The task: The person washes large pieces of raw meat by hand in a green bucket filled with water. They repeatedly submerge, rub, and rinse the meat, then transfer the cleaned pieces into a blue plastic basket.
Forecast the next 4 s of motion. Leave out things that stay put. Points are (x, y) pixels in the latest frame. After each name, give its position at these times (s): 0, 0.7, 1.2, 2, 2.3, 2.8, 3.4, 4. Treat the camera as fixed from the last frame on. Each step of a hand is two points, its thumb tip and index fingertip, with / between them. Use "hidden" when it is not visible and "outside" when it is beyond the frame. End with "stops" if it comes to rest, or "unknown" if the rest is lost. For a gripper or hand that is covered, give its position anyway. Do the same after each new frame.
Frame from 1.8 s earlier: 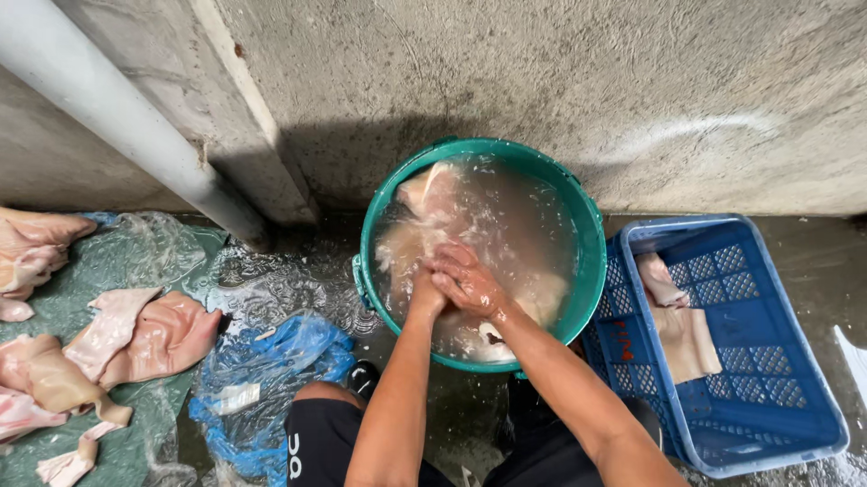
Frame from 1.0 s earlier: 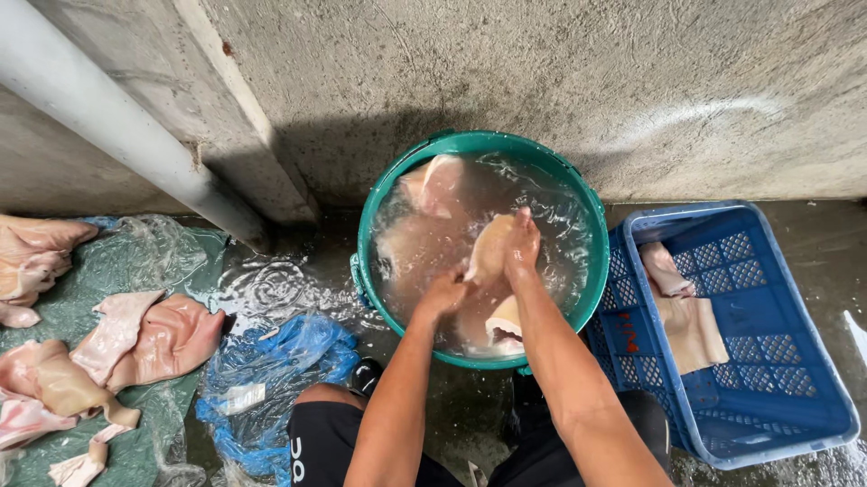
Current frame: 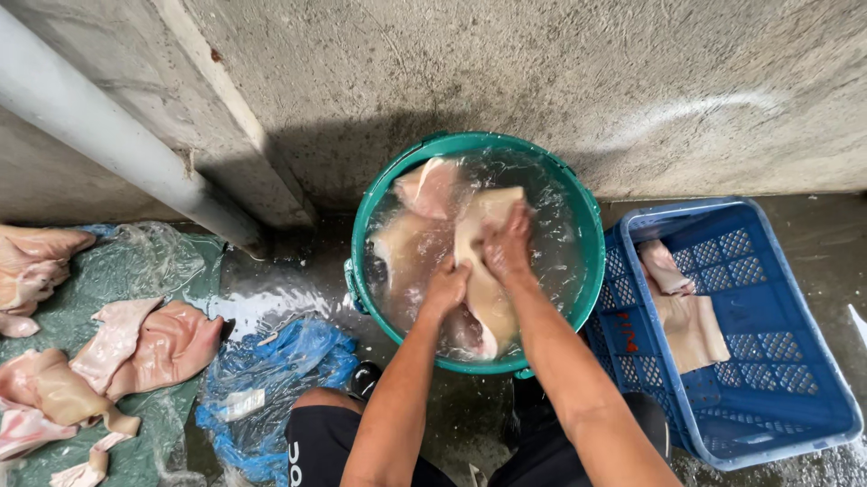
large pale slab of pork skin: (485, 266) (458, 268) (463, 242) (440, 231) (443, 243) (462, 226) (455, 243) (454, 255)
left hand: (464, 262)/(462, 257) (416, 241)/(414, 236) (462, 262)/(447, 256) (426, 247)/(431, 241) (404, 235)/(414, 234) (475, 284)/(468, 272) (433, 243)/(429, 243) (433, 236)/(427, 230)
right hand: (488, 214)/(502, 199) (479, 249)/(486, 234) (477, 236)/(483, 220) (456, 255)/(449, 241) (492, 233)/(489, 212) (493, 221)/(503, 201) (488, 239)/(494, 228) (474, 241)/(490, 228)

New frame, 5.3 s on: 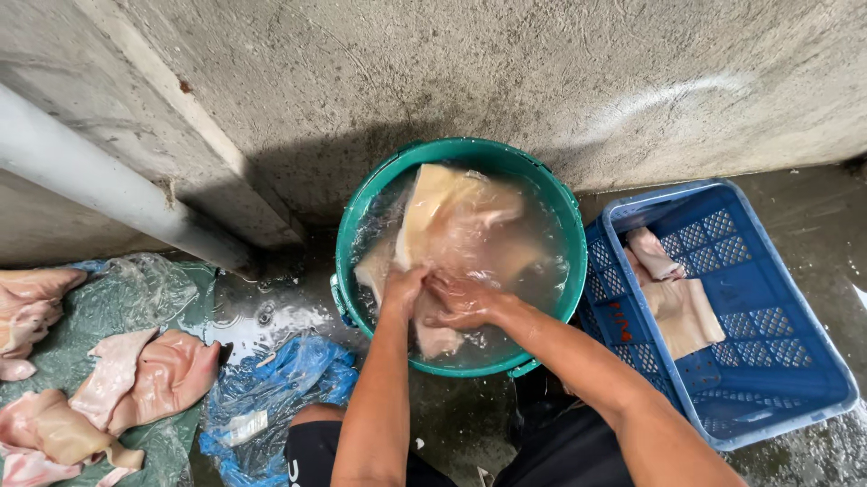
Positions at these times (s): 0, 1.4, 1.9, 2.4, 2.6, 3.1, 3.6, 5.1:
large pale slab of pork skin: (450, 243) (502, 252) (555, 239) (609, 198) (673, 197) (854, 242) outside (723, 377)
left hand: (428, 263)/(419, 261) (466, 283)/(403, 237) (500, 282)/(474, 210) (491, 237)/(473, 217) (528, 225)/(510, 206) (670, 238)/(651, 215) (749, 296)/(727, 275) (676, 405)/(671, 379)
right hand: (428, 310)/(428, 267) (497, 228)/(500, 205) (585, 197)/(591, 153) (681, 151)/(719, 111) (765, 145)/(819, 107) outside outside (746, 353)/(762, 348)

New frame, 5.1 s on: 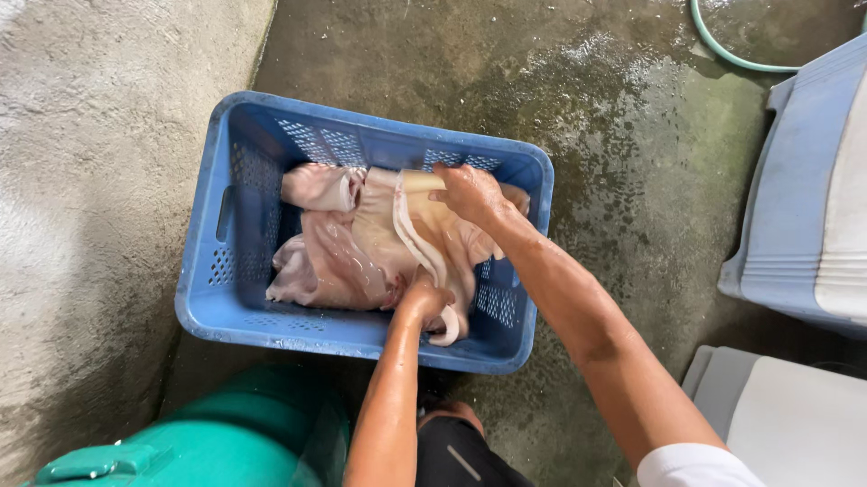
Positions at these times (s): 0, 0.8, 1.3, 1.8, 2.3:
large pale slab of pork skin: (447, 241) (425, 239) stops
left hand: (455, 298)/(435, 269) (502, 238)/(502, 209) (418, 202)/(429, 203) (320, 322)/(297, 294) outside
right hand: (434, 202)/(437, 177) (437, 215)/(438, 189) (425, 241)/(419, 236) (306, 297)/(300, 310) outside/(151, 473)

